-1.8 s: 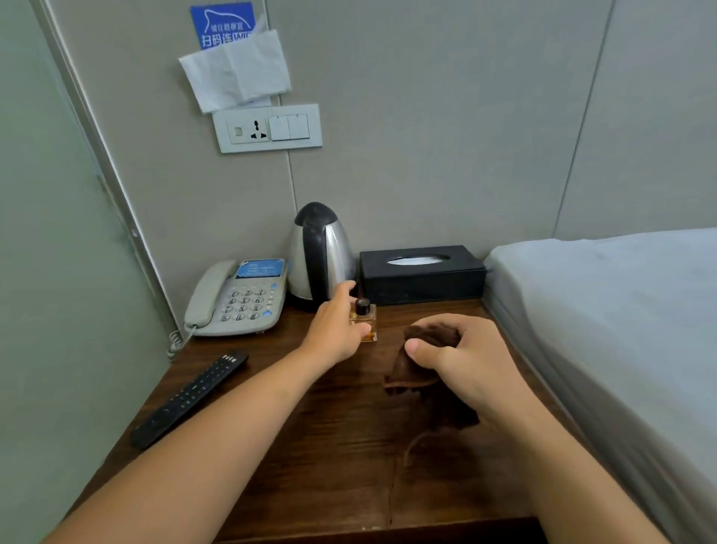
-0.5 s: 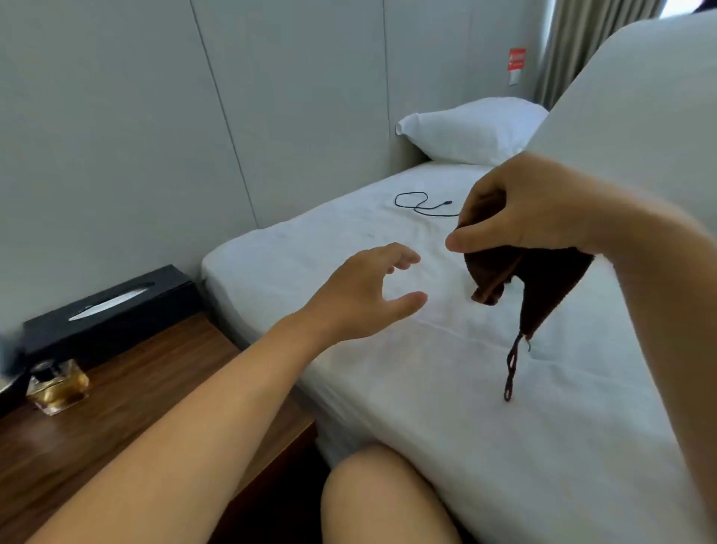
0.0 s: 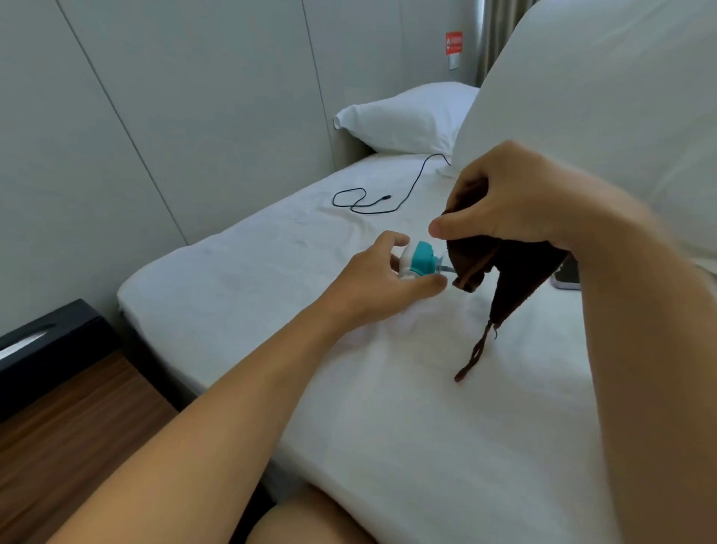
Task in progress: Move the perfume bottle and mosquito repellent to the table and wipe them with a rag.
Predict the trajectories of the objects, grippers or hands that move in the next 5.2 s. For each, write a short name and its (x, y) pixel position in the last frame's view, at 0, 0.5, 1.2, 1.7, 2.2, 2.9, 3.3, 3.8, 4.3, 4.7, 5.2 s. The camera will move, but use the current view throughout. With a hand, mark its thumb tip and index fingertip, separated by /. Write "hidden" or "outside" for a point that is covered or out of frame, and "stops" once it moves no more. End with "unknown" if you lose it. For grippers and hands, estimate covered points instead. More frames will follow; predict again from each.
brown rag: (506, 264) (427, 272) outside outside outside outside outside outside outside outside outside
white and teal plug-in mosquito repellent: (421, 259) (312, 269) outside outside outside outside outside outside outside outside outside
left hand: (446, 277)/(413, 238) (319, 294)/(306, 242) outside outside outside outside outside outside outside outside outside
right hand: (430, 227)/(452, 220) (350, 224)/(374, 221) outside outside outside outside outside outside outside outside outside

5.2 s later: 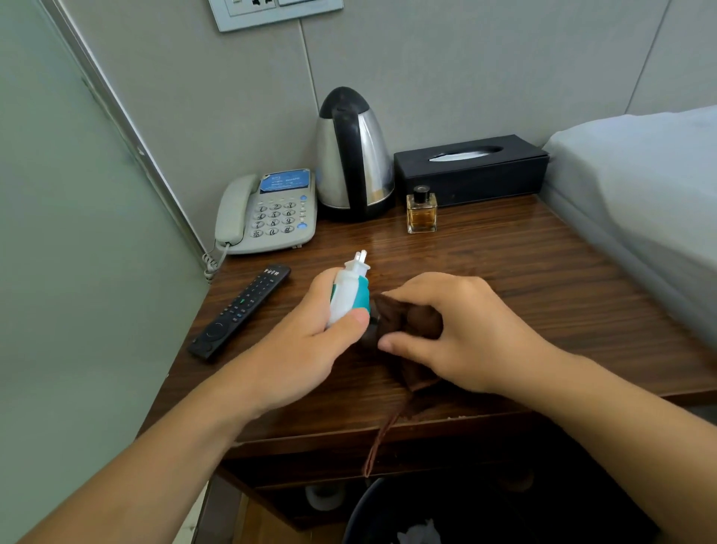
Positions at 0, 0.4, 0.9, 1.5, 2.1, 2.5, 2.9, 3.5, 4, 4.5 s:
brown rag: (412, 332) (409, 353) (414, 359) (413, 344) (427, 358) (415, 351) (458, 364) (536, 308) (557, 291) (509, 306)
white and teal plug-in mosquito repellent: (353, 302) (346, 305) (347, 308) (347, 313) (349, 315) (345, 318) (360, 311) (428, 205) (478, 189) (475, 184)
left hand: (368, 304)/(369, 269) (353, 318)/(356, 272) (353, 327)/(357, 271) (347, 267)/(367, 282) (359, 351)/(363, 266) (356, 325)/(356, 276) (345, 337)/(374, 262) (432, 219)/(423, 147) (483, 196)/(478, 161) (458, 169)/(453, 132)
right hand: (381, 341)/(372, 309) (380, 352)/(361, 309) (391, 371)/(366, 319) (381, 355)/(377, 309) (382, 341)/(367, 316) (381, 354)/(362, 305) (410, 322)/(409, 320) (494, 279)/(481, 248) (514, 259)/(527, 201) (473, 294)/(467, 262)

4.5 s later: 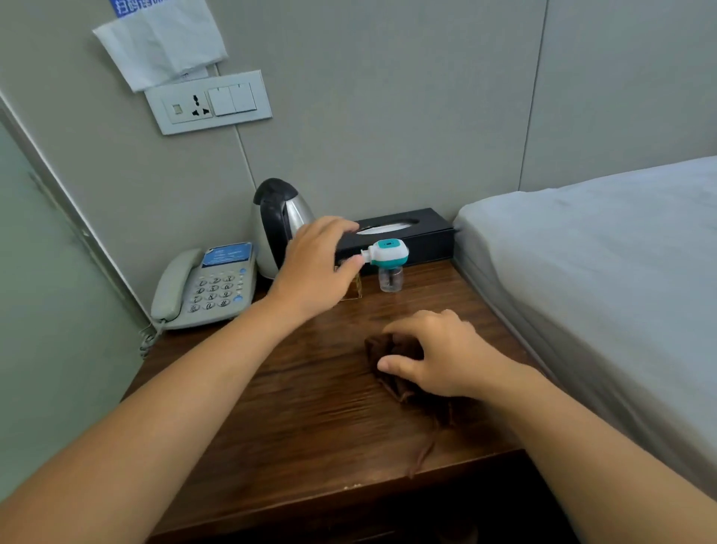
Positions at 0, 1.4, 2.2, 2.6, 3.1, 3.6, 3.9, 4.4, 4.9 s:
brown rag: (409, 370) (299, 435) (265, 395) (281, 371) (292, 314) (297, 361) (302, 393) (363, 408) (457, 412)
left hand: (360, 253)/(356, 222) (282, 346)/(282, 373) (245, 304)/(271, 304) (265, 352)/(263, 315) (227, 254)/(229, 245) (255, 308)/(272, 299) (259, 404)/(282, 384) (356, 430)/(358, 364) (454, 427)/(445, 362)
right hand: (376, 362)/(376, 330) (271, 386)/(300, 365) (309, 369)/(307, 303) (299, 301)/(299, 297) (340, 228)/(334, 229) (345, 300)/(334, 293) (360, 374)/(339, 369) (375, 414)/(360, 356) (481, 422)/(460, 363)

